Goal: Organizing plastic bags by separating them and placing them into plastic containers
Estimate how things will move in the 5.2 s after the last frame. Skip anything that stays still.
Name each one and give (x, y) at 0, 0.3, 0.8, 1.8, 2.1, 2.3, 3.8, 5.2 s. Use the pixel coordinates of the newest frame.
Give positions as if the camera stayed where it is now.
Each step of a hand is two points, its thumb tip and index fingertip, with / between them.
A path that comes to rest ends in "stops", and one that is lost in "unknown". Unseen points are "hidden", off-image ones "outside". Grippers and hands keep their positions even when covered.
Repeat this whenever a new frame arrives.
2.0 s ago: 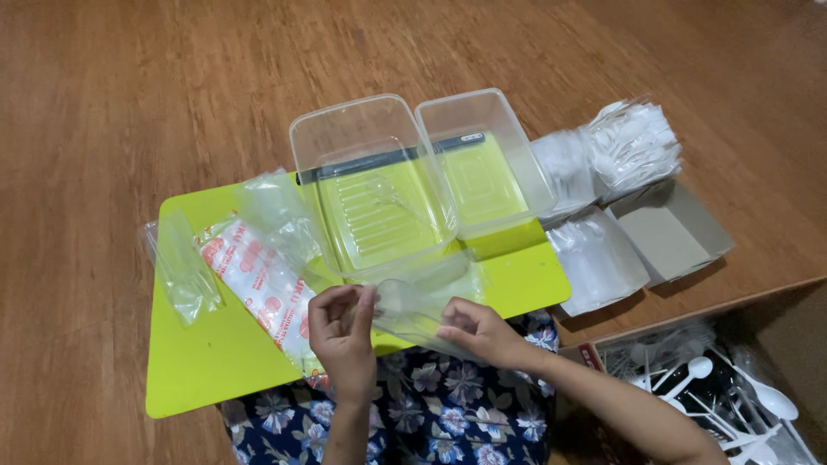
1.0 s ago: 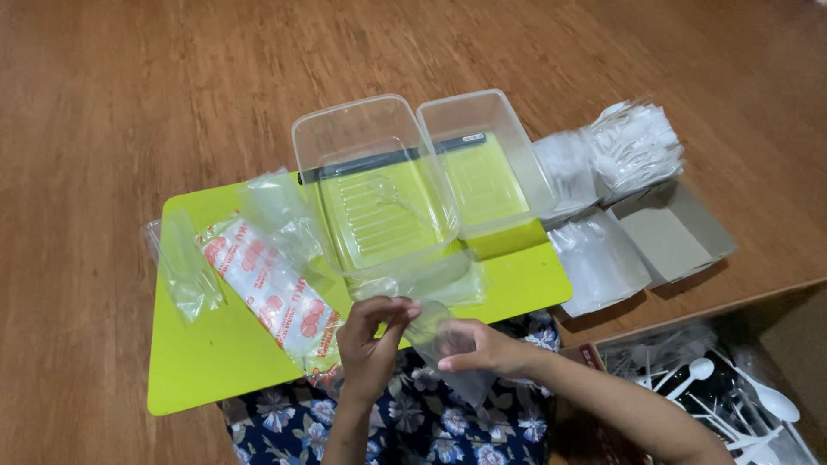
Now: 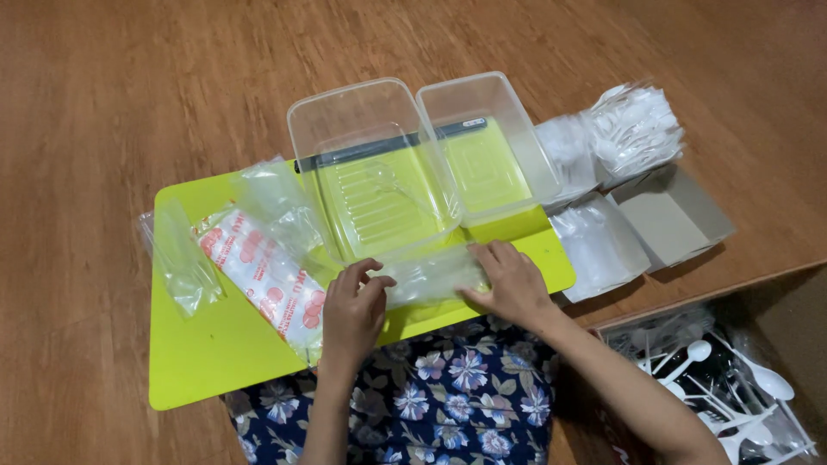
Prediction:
clear plastic bag with cutlery: (433, 276) (422, 280) stops
left hand: (377, 285)/(389, 286) (427, 317)/(420, 293) (405, 311)/(398, 296) (406, 320)/(372, 287) (368, 365)/(343, 324) (346, 362)/(336, 337) (338, 372)/(329, 334) (371, 394)/(326, 335)
right hand: (462, 289)/(470, 250) (441, 316)/(455, 248) (440, 305)/(459, 246) (436, 307)/(460, 240) (408, 388)/(393, 348) (394, 403)/(367, 368) (355, 392)/(352, 372) (443, 382)/(420, 362)

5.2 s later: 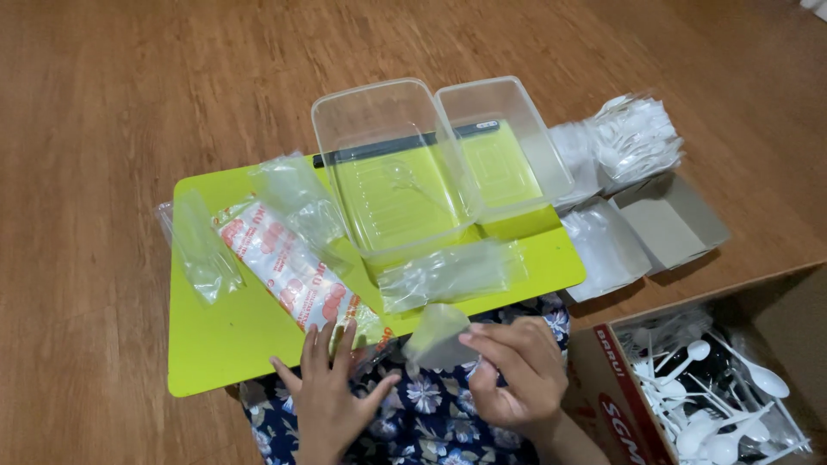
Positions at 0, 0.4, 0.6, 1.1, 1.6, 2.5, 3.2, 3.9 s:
small clear plastic bag: (437, 338) (442, 337) (464, 330) (467, 296) (475, 306) (467, 327) (474, 320) (486, 321)
clear plastic fork: hidden hidden hidden hidden hidden (551, 248) (540, 239) (524, 233)
left hand: (398, 379)/(356, 321) (446, 335)/(447, 312) (458, 313)/(470, 296) (474, 310)/(471, 286) (487, 310)/(475, 293) (471, 291)/(485, 294) (470, 291)/(476, 290) (483, 298)/(477, 286)
right hand: (489, 355)/(466, 337) (448, 334)/(442, 309) (464, 304)/(462, 275) (487, 181)/(472, 152) (477, 187)/(469, 185) (483, 264)/(481, 267) (482, 291)/(482, 284) (492, 273)/(494, 255)

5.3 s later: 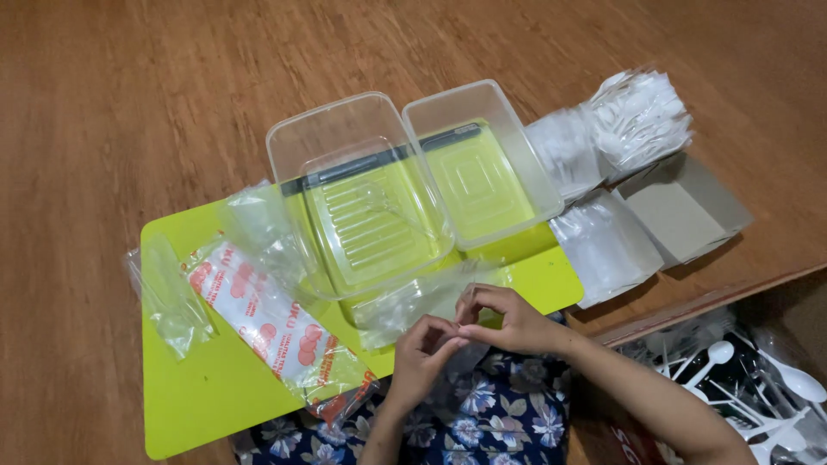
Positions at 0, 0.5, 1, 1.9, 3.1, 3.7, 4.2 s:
small clear plastic bag: (459, 369) (458, 377) (450, 390) (444, 386) (436, 396) (446, 395) (448, 389)
clear plastic fork: (470, 292) (473, 313) (463, 358) hidden hidden hidden hidden
clear plastic spoon: (389, 207) (389, 207) (389, 207) hidden hidden (487, 309) (503, 291)
right hand: (458, 330)/(458, 325) (489, 277)/(486, 242) (470, 284)/(461, 280) (369, 263)/(361, 247) (381, 216)/(365, 173) (479, 308)/(470, 312) (512, 269)/(507, 276)

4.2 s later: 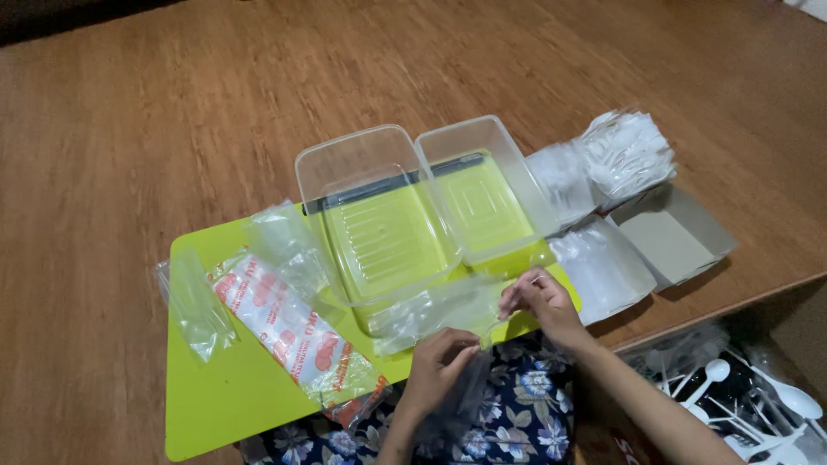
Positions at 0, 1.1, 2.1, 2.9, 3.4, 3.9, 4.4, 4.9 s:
small clear plastic bag: (463, 394) (461, 393) (464, 387) (460, 381) (462, 389) (469, 393) (476, 368) (467, 370)
clear plastic spoon: (512, 304) (521, 298) (485, 340) hidden hidden hidden hidden hidden
left hand: (478, 347)/(478, 344) (475, 353)/(475, 357) (474, 346)/(477, 343) (471, 342)/(472, 330) (470, 340)/(471, 331) (483, 356)/(473, 330) (466, 348)/(455, 340) (409, 349)/(380, 342)
right hand: (520, 283)/(515, 290) (508, 311)/(517, 300) (488, 318)/(485, 297) (478, 346)/(476, 333) (478, 347)/(479, 342) (478, 349)/(479, 339) (484, 362)/(479, 353) (478, 359)/(484, 350)

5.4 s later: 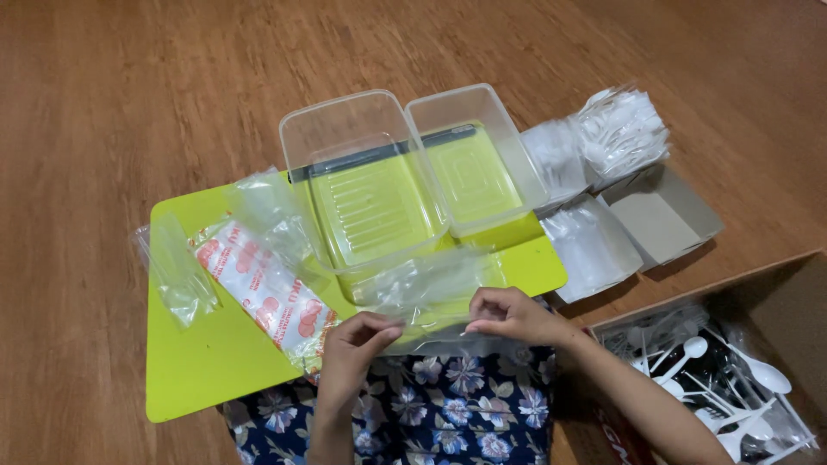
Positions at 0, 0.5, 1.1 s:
small clear plastic bag: (442, 337) (464, 357) (482, 365)
left hand: (400, 330)/(397, 330) (424, 332)/(421, 334) (449, 342)/(447, 319)
right hand: (470, 332)/(474, 323) (470, 351)/(462, 344) (492, 384)/(462, 356)

